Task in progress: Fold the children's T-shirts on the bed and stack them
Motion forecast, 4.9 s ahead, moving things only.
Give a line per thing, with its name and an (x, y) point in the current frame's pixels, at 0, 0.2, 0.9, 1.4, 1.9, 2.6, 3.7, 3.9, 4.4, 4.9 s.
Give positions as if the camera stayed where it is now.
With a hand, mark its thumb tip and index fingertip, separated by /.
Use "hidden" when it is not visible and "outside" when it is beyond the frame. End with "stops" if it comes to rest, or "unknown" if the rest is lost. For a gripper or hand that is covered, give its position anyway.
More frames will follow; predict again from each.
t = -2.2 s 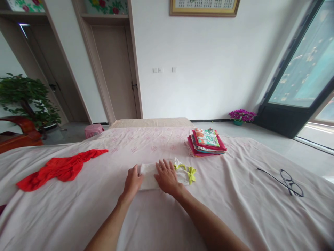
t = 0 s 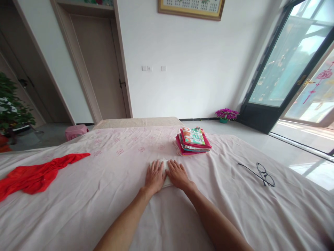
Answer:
white T-shirt with yellow bows: (166, 174) (165, 174) (164, 173) (187, 129) (193, 129) (194, 135) (191, 134) stops
red children's T-shirt: (34, 177) (34, 177) (34, 177) (34, 177) (34, 177) (34, 177) (60, 169) (117, 175) (120, 176) (112, 182)
left hand: (164, 173)/(163, 163) (151, 172)/(152, 163) (122, 180)/(127, 173) (123, 180)/(127, 174) (124, 179)/(128, 174) (121, 180)/(127, 172) (93, 168)/(98, 164) (106, 172)/(110, 168) (81, 179)/(85, 175) (73, 176)/(82, 177)
right hand: (168, 171)/(168, 163) (170, 166)/(172, 162) (166, 164)/(168, 164) (189, 122)/(188, 124) (195, 124)/(197, 125) (185, 134)/(183, 128) (158, 172)/(156, 166) (158, 171)/(156, 167) (155, 174)/(154, 169) (157, 175)/(154, 169)

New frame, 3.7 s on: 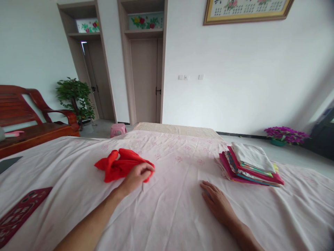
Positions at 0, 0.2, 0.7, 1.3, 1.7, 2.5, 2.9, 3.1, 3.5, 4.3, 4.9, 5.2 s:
red children's T-shirt: (122, 165) (166, 185) (163, 186) (156, 190) (159, 191) (151, 192) (164, 182) (177, 177) (186, 181) (183, 185) (182, 191) (178, 190)
left hand: (144, 171)/(147, 168) (155, 178)/(157, 174) (131, 178)/(134, 174) (127, 173)/(132, 175) (140, 177)/(137, 185) (127, 175)/(126, 178) (128, 157)/(129, 154) (127, 152)/(128, 146) (141, 137)/(140, 132) (150, 217)/(161, 213) (169, 192)/(167, 197) (173, 176)/(170, 167)
right hand: (204, 194)/(200, 186) (204, 194)/(200, 186) (203, 197)/(198, 189) (205, 198)/(199, 189) (206, 199)/(200, 190) (166, 171)/(165, 168) (192, 159)/(192, 158) (210, 156)/(214, 154) (236, 143)/(236, 142) (225, 218)/(214, 214) (211, 191)/(203, 186) (187, 187)/(185, 175)

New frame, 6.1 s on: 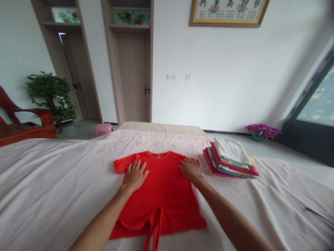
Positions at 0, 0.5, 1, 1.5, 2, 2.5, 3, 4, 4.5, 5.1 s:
left hand: (147, 171)/(145, 163) (148, 173)/(147, 164) (147, 188)/(145, 175) (142, 230)/(157, 224) (149, 217)/(151, 216) (151, 217)/(156, 219) (157, 233)/(156, 235) (156, 210)/(162, 198) (153, 211)/(162, 200) (153, 211)/(163, 200)
right hand: (181, 165)/(180, 162) (154, 161)/(155, 155) (159, 190)/(158, 176) (169, 205)/(160, 202) (166, 229)/(156, 225) (172, 217)/(168, 214) (164, 208)/(167, 213) (198, 172)/(194, 167) unknown

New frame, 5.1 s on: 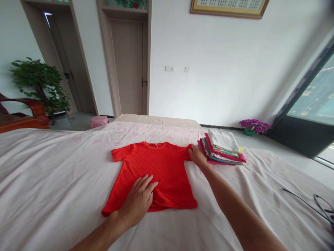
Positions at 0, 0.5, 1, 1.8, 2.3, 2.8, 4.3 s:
left hand: (149, 192)/(158, 183) (150, 192)/(158, 182) (150, 192)/(158, 183) (134, 157)/(132, 150) (146, 152)/(144, 147) (156, 147)/(155, 147) (143, 172)/(141, 163)
right hand: (190, 151)/(190, 149) (189, 150)/(188, 145) (180, 159)/(184, 152) (160, 170)/(163, 160) unknown

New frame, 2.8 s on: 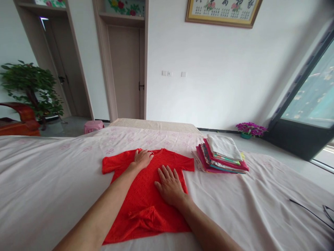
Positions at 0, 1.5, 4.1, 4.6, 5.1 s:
red children's T-shirt: (148, 190) (148, 188) (143, 192) (145, 190) (156, 191)
left hand: (152, 155)/(151, 154) (136, 185)/(134, 174) (135, 164)/(134, 151) (105, 209)/(111, 190) (141, 195)/(144, 197)

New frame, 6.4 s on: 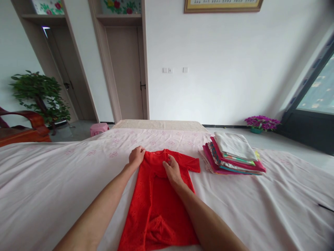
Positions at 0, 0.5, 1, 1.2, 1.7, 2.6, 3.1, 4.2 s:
red children's T-shirt: (160, 195) (161, 195) (164, 197) (167, 196) (168, 193) (159, 200) (156, 200) (152, 200)
left hand: (144, 151)/(145, 151) (150, 163)/(151, 157) (161, 201)/(158, 183) (160, 201)/(159, 183) (156, 198)/(157, 184) (148, 192)/(153, 183) (146, 163)/(143, 162) (149, 157)/(150, 152)
right hand: (164, 163)/(163, 155) (167, 165)/(165, 154) (159, 170)/(161, 163) (175, 158)/(174, 153) (193, 162)/(194, 163) (162, 163)/(160, 160) (197, 228)/(189, 214) (164, 217)/(157, 200)

